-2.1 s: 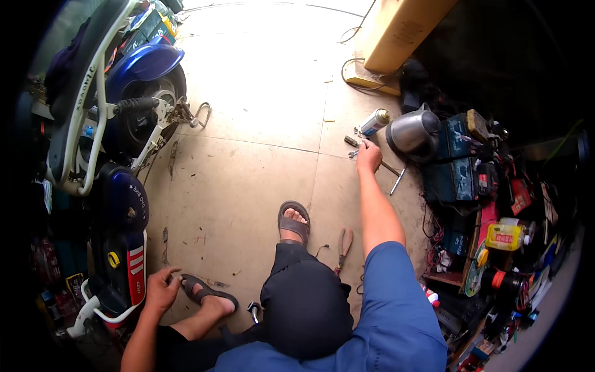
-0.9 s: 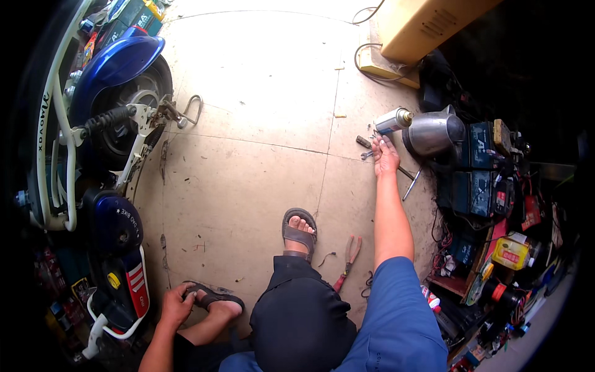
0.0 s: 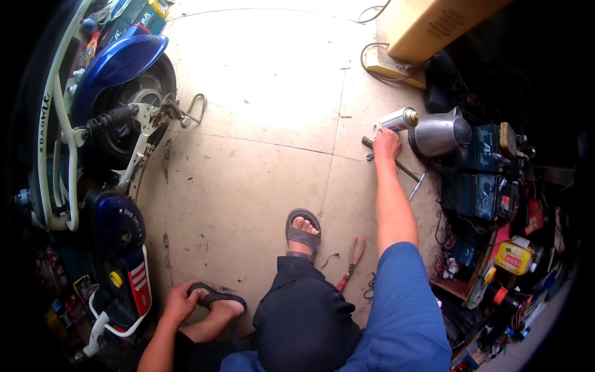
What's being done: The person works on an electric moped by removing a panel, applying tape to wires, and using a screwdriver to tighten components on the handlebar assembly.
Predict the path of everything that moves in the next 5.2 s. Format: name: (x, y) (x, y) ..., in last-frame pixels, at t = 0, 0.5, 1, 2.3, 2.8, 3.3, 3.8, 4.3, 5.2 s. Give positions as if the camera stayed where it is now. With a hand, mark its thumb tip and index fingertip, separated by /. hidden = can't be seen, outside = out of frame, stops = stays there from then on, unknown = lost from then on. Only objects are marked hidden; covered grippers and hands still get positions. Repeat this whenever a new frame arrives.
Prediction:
red-handled screwdriver with yellow collar: (349, 274) (349, 274) (349, 274) (349, 274) (346, 275) (368, 261) (390, 245) (310, 314) hidden
left hand: (198, 292)/(198, 283) (200, 290)/(199, 281) (201, 289)/(200, 278) (239, 233)/(252, 235) (195, 243)/(202, 245) (196, 267)/(206, 264) (159, 307)/(168, 301) (114, 346)/(119, 341) unknown
right hand: (379, 132)/(381, 132) (387, 141)/(386, 137) (377, 135)/(380, 135) (266, 250)/(259, 243) (344, 278)/(357, 280) (356, 255)/(361, 259) (396, 230)/(392, 229) (344, 175)/(338, 176) unknown

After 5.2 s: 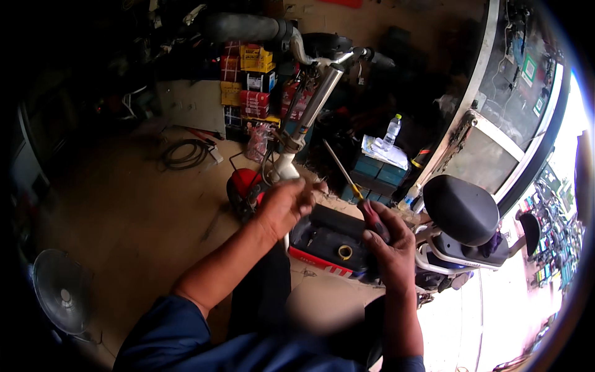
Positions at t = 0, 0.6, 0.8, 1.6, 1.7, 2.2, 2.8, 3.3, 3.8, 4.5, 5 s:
red-handled screwdriver with yellow collar: (361, 199) (329, 205) (334, 195) (353, 149) (354, 149) (355, 150) (350, 142) (344, 120) (341, 115) (348, 112) (348, 111)
small metal screw: hidden hidden hidden (292, 113) (297, 110) (314, 103) (338, 97) (328, 65) (324, 64) hidden hidden
left hand: (301, 179)/(310, 181) (273, 152)/(284, 156) (278, 146)/(287, 151) (290, 105)/(293, 113) (296, 101)/(297, 110) (316, 96)/(312, 105) (342, 94)/(337, 99) (336, 110)/(333, 110) (332, 106)/(328, 106) (333, 106)/(325, 103) (329, 25)/(303, 20)
right hand: (364, 236)/(374, 205) (328, 232)/(334, 215) (330, 224)/(335, 208) (339, 180)/(345, 165) (340, 180)/(346, 165) (340, 177)/(348, 162) (341, 167)/(338, 154) (337, 141)/(334, 132) (334, 137)/(331, 128) (338, 141)/(342, 128) (337, 140)/(343, 128)

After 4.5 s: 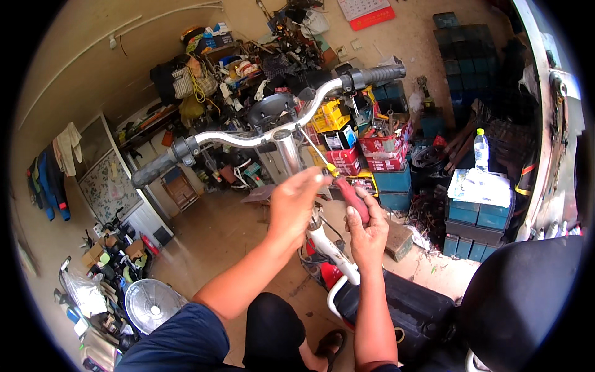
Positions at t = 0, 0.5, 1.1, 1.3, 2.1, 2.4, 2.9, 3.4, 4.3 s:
red-handled screwdriver with yellow collar: (337, 175) (334, 174) (327, 176) (327, 178) (325, 179) (329, 178) (335, 173) (328, 176) (328, 177)
left hand: (315, 175)/(318, 170) (293, 78)/(274, 87) (288, 93)/(283, 101) (293, 92)/(287, 100) (298, 93)/(286, 99) (299, 91)/(286, 98) stops
right hand: (349, 211)/(358, 192) (347, 211)/(355, 192) (338, 213)/(345, 194) (344, 211)/(345, 195) (353, 201)/(332, 197) (341, 210)/(335, 200) (357, 200)/(352, 196) (360, 196)/(339, 197) (350, 198)/(331, 191)

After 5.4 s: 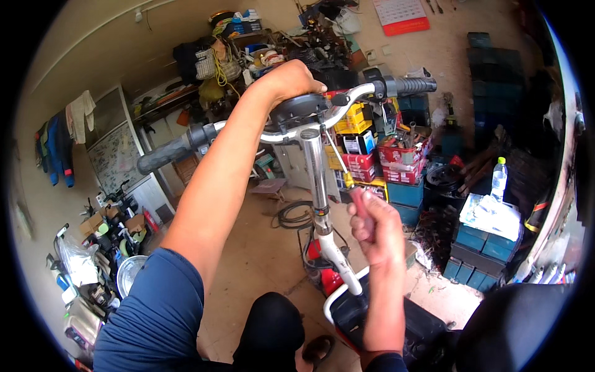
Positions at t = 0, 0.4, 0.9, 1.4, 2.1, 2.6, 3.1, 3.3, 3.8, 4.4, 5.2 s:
red-handled screwdriver with yellow collar: (351, 184) (346, 186) (347, 184) (346, 186) (345, 186) (351, 184) (387, 214) (387, 221) (322, 244) stops
small metal screw: hidden hidden hidden hidden hidden hidden hidden hidden hidden (283, 192) (295, 186)
left hand: (322, 89)/(311, 92) (321, 91)/(308, 94) (322, 91)/(307, 94) (321, 91)/(305, 95) (318, 67)/(312, 82) (310, 235)/(322, 254) (301, 307)/(308, 301) (301, 283)/(308, 281) (265, 195)/(277, 199) (273, 187)/(284, 189) (289, 186)/(300, 185)
right hand: (366, 194)/(356, 193) (351, 203)/(355, 192) (354, 203)/(351, 193) (359, 199)/(352, 193) (351, 204)/(355, 191) (357, 204)/(363, 191) (389, 231)/(393, 221) (387, 241)/(395, 229) (323, 269)/(338, 253) (329, 269)/(340, 257) (330, 262)/(331, 252)

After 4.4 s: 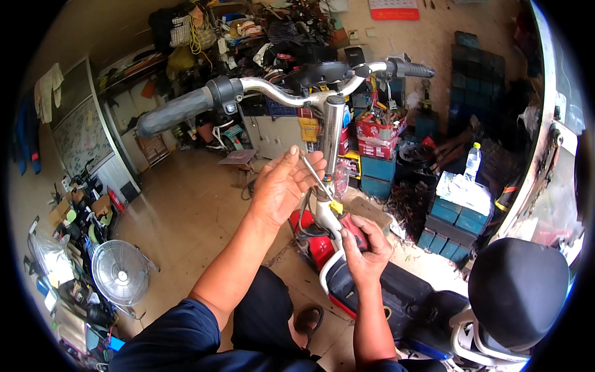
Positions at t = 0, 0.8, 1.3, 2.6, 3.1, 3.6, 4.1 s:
red-handled screwdriver with yellow collar: (339, 212) (334, 212) (334, 184) (336, 165) (332, 165) stops
small metal screw: (301, 155) (313, 150) (315, 119) (307, 105) hidden hidden hidden
left hand: (292, 150)/(301, 153) (309, 149)/(318, 149) (310, 124)/(317, 123) (331, 139)/(334, 155) (336, 24)/(316, 33) (342, 55)/(334, 67) (345, 54)/(335, 62)
right hand: (344, 232)/(355, 220) (343, 226)/(340, 217) (343, 211)/(347, 200) (348, 204)/(363, 184) (338, 201)/(353, 180) (340, 195)/(335, 180) (359, 193)/(343, 185)

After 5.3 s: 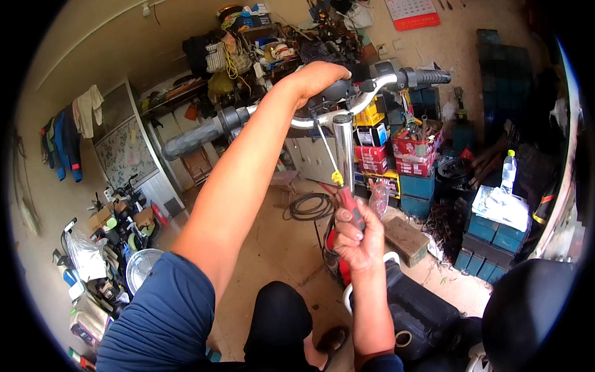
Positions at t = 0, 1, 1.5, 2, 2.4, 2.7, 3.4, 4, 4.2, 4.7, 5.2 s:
red-handled screwdriver with yellow collar: (340, 184) (340, 183) (341, 183) (348, 180) (341, 181) (339, 186) (362, 172) (364, 174) (364, 173) (364, 173) (371, 170)
right hand: (363, 203)/(343, 193) (351, 202)/(347, 189) (362, 198)/(345, 192) (358, 200)/(352, 189) (348, 201)/(352, 184) (347, 209)/(347, 191) (361, 194)/(369, 179) (363, 193)/(371, 177) (363, 194)/(370, 178) (362, 194)/(371, 178) (371, 189)/(382, 173)

